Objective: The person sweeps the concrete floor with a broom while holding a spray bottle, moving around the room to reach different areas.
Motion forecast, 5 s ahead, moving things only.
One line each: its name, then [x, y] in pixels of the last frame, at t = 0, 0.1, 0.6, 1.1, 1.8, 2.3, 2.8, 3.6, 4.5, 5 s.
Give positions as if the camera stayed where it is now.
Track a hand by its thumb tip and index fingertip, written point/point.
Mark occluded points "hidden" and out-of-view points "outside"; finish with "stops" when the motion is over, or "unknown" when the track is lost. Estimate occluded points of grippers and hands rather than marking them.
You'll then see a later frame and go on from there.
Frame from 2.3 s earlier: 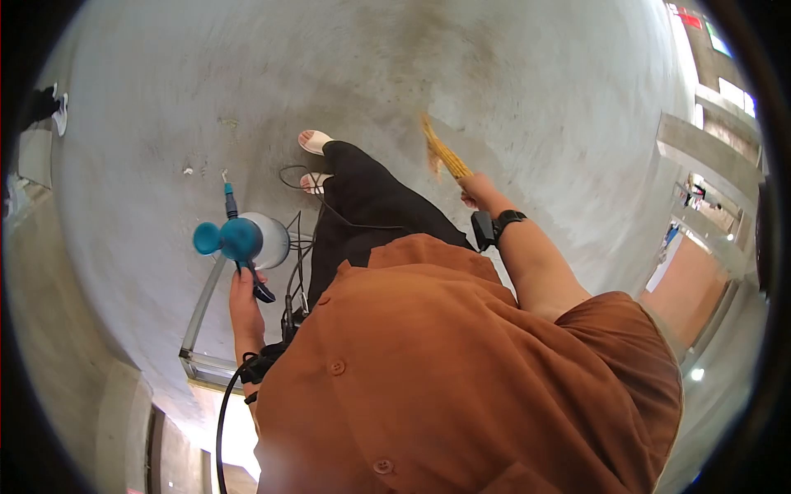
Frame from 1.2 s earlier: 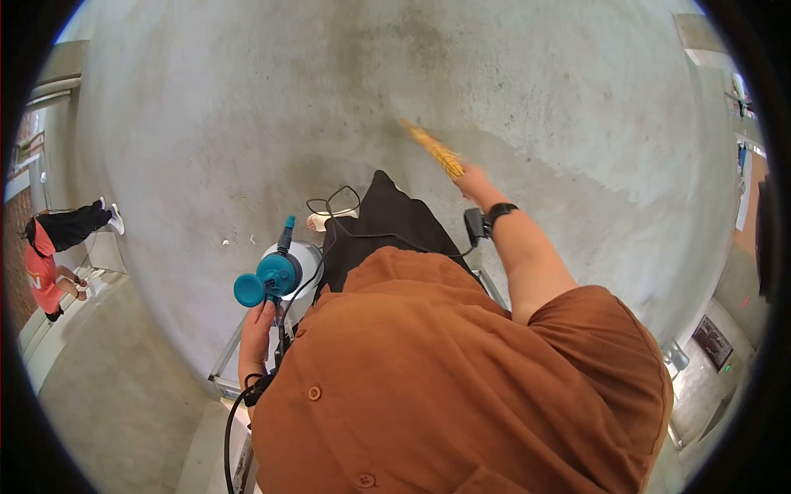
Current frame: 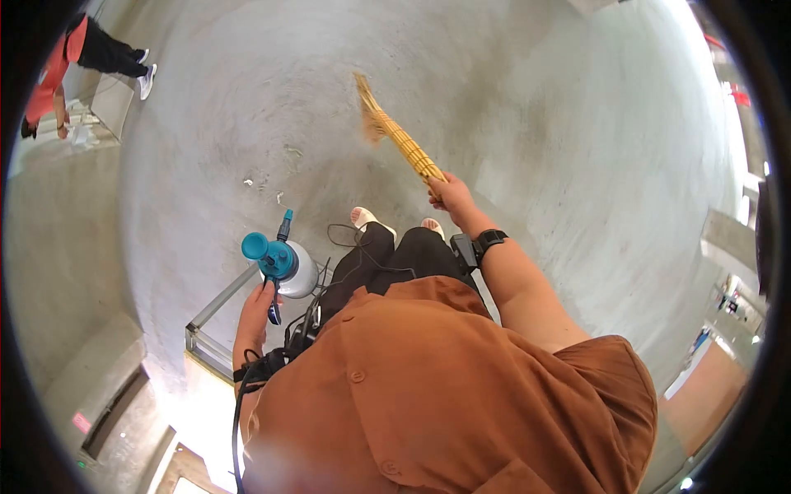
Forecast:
yellow straw hand broom: [398, 136] [395, 136] [333, 164] [294, 83] [365, 63] [270, 72] [324, 30] [255, 11] outside outside
teal and white pump spray bottle: [284, 263] [263, 259] [247, 241] [250, 227] [265, 167] [247, 164] [232, 135] [211, 91] outside outside
left hand: [265, 283]/[275, 291] [252, 278]/[263, 287] [242, 259]/[254, 265] [253, 245]/[265, 250] [265, 186]/[277, 191] [249, 180]/[259, 185] [233, 149]/[242, 155] [209, 97]/[217, 108] outside/[224, 5] outside/[225, 3]
right hand: [429, 180]/[427, 178] [427, 173]/[425, 173] [346, 179]/[348, 182] [332, 89]/[335, 92] [370, 75]/[375, 80] [306, 63]/[311, 65] [331, 33]/[336, 38] [276, 1]/[281, 4] outside outside

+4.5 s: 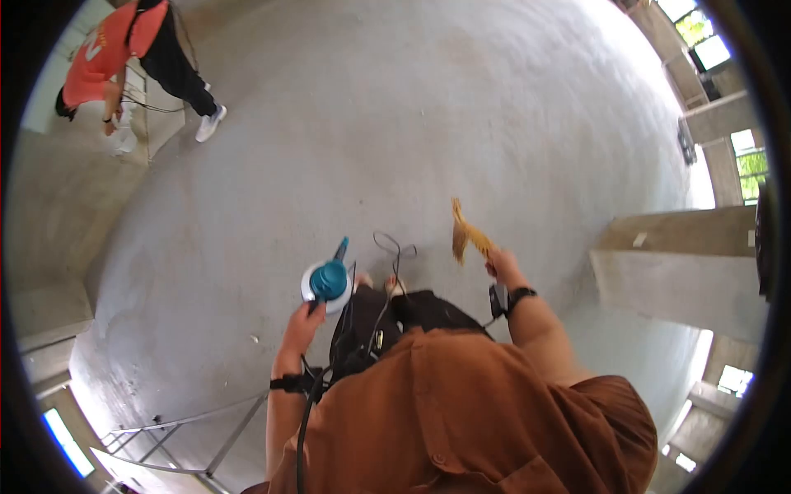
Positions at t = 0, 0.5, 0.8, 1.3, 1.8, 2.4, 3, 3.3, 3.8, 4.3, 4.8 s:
yellow straw hand broom: [471, 233] [452, 206] [408, 185] [482, 177] [547, 164] [557, 139] [587, 121] [598, 128] [590, 100] [518, 35] [514, 38]
teal and white pump spray bottle: [326, 284] [327, 261] [318, 248] [347, 198] [401, 142] [425, 99] [471, 39] [482, 37] [516, 25] [502, 37] [487, 39]
left hand: [322, 306]/[322, 313] [320, 277]/[321, 286] [315, 264]/[316, 271] [340, 214]/[339, 224] [389, 143]/[391, 160] [418, 99]/[418, 113] [467, 34]/[458, 46] [478, 28]/[472, 38] [520, 10]/[513, 25] [503, 25]/[505, 39] [491, 38]/[492, 49]
right hand: [491, 247]/[488, 256] [465, 219]/[464, 226] [427, 207]/[429, 209] [504, 200]/[502, 204] [567, 186]/[564, 188] [579, 153]/[576, 157] [604, 136]/[599, 139] [611, 138]/[607, 140] [594, 103]/[592, 106] [522, 41]/[523, 44] [535, 50]/[533, 54]

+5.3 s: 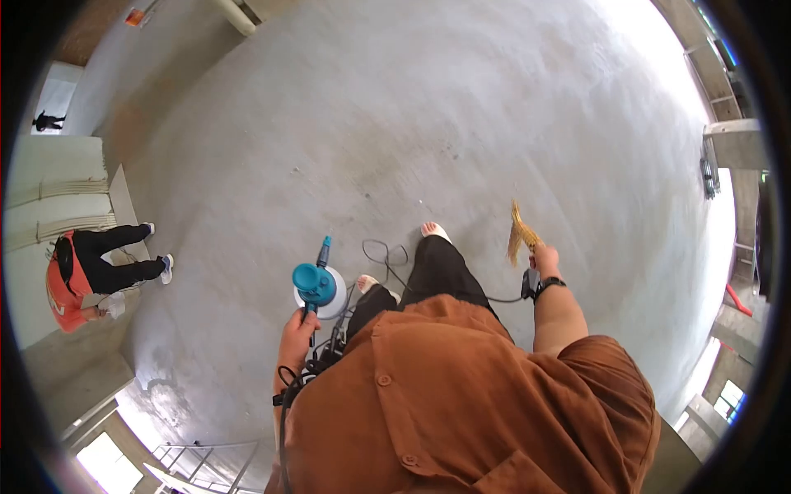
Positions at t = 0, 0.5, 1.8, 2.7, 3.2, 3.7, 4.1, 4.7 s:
yellow straw hand broom: [523, 232] [497, 193] [526, 190] [436, 152] [427, 176] [467, 173] [422, 124] [366, 91]
teal and white pump spray bottle: [318, 289] [360, 272] [338, 283] [321, 295] [304, 303] [306, 302] [297, 276] [299, 267]
left hand: [312, 313]/[317, 320] [332, 294]/[346, 304] [313, 308]/[328, 312] [300, 317]/[314, 319] [292, 324]/[304, 324] [291, 324]/[305, 325] [294, 301]/[303, 304] [295, 290]/[306, 291]
right hand: [535, 243]/[533, 248] [508, 210]/[507, 211] [544, 201]/[542, 206] [475, 156]/[472, 165] [454, 173]/[451, 179] [478, 182]/[482, 188] [433, 143]/[437, 144] [380, 95]/[389, 100]

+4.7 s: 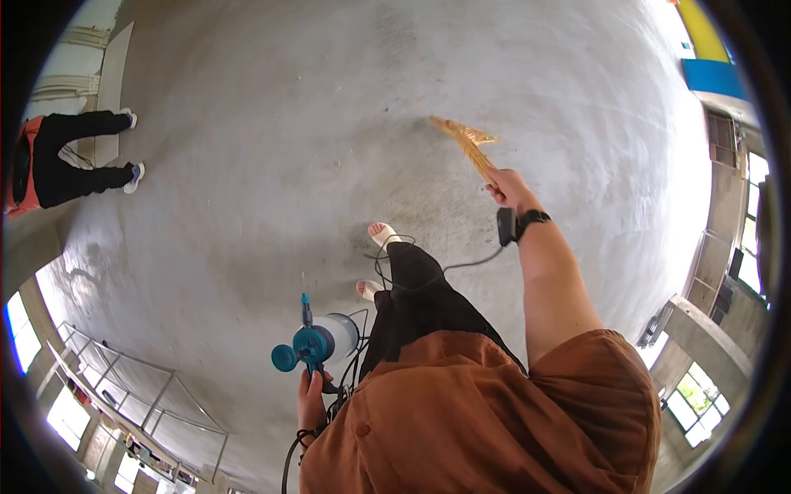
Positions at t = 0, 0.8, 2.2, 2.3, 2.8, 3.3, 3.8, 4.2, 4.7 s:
yellow straw hand broom: [471, 149] [365, 188] [393, 98] [372, 71] [262, 118] [303, 93] [281, 142] [274, 171] [285, 185]
teal and white pump spray bottle: [320, 341] [316, 344] [289, 334] [286, 331] [286, 316] [279, 320] [287, 326] [295, 326] [294, 321]
left hand: [314, 372]/[323, 370] [311, 374]/[323, 370] [284, 352]/[303, 350] [277, 358]/[295, 349] [280, 355]/[296, 341] [277, 352]/[293, 341] [285, 349]/[301, 340] [295, 338]/[309, 329] [301, 329]/[313, 323]
right hand: [484, 170]/[486, 179] [403, 204]/[403, 211] [417, 93]/[408, 108] [394, 78]/[393, 89] [275, 124]/[283, 129] [330, 85]/[338, 96] [304, 112]/[315, 125] [290, 137]/[306, 140] [293, 184]/[305, 184]

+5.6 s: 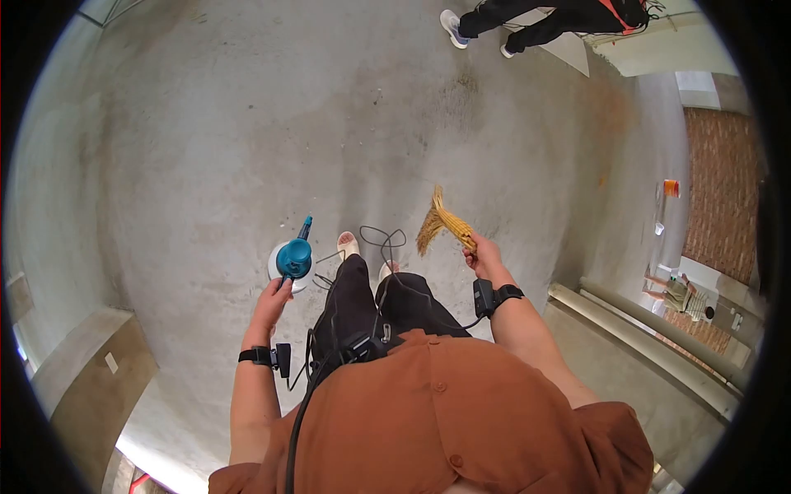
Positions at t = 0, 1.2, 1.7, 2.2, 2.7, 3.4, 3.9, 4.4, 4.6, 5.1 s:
yellow straw hand broom: [450, 222] [419, 209] [419, 209] [430, 200] [477, 199] [485, 180] [439, 130] [416, 116] [401, 132] [331, 115]
teal and white pump spray bottle: [293, 262] [297, 376] [300, 369] [264, 302] [257, 244] [312, 228] [325, 245] [316, 251] [314, 254] [309, 264]
left hand: [289, 283]/[291, 288] [294, 382]/[305, 390] [292, 377]/[308, 380] [260, 310]/[273, 313] [246, 259]/[258, 265] [292, 246]/[301, 253] [316, 269]/[325, 273] [312, 272]/[322, 276] [312, 275]/[322, 280] [310, 282]/[321, 286]
right hand: [472, 232]/[466, 239] [465, 208]/[457, 216] [466, 207]/[458, 218] [478, 204]/[469, 213] [511, 209]/[502, 215] [501, 191]/[497, 199] [433, 134]/[430, 140] [444, 131]/[442, 139] [414, 141]/[414, 149] [371, 138]/[372, 143]

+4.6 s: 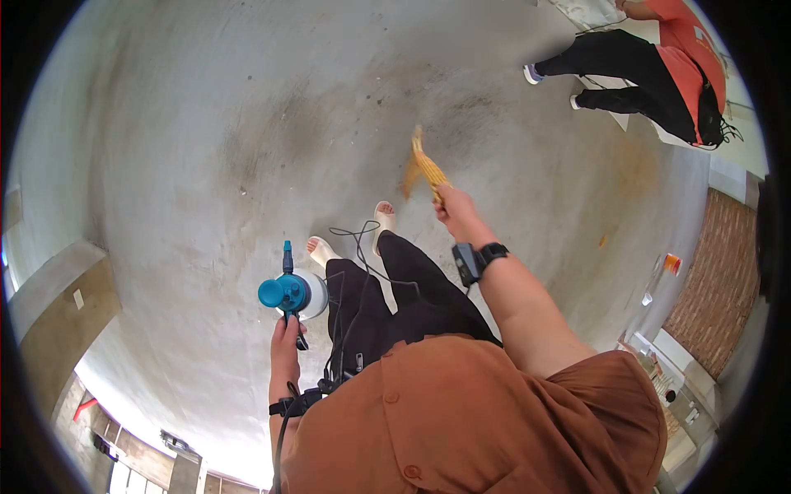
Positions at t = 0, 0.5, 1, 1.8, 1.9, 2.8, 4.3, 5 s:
yellow straw hand broom: [428, 167] [352, 128] [370, 203] [376, 207] [364, 210] [278, 215] [294, 240] [291, 232]
teal and white pump spray bottle: [297, 293] [290, 297] [293, 302] [268, 331] [267, 335] [293, 365] [319, 382] [317, 383]
left hand: [291, 318]/[300, 323] [287, 319]/[298, 323] [295, 325]/[301, 328] [259, 351]/[274, 346] [262, 351]/[275, 348] [297, 381]/[307, 383] [320, 402]/[332, 393] [321, 396]/[333, 393]
right hand: [439, 183]/[437, 191] [392, 171]/[391, 175] [410, 218]/[411, 223] [408, 221]/[413, 223] [400, 223]/[404, 225] [300, 218]/[305, 217] [322, 231]/[326, 229] [302, 223]/[308, 226]

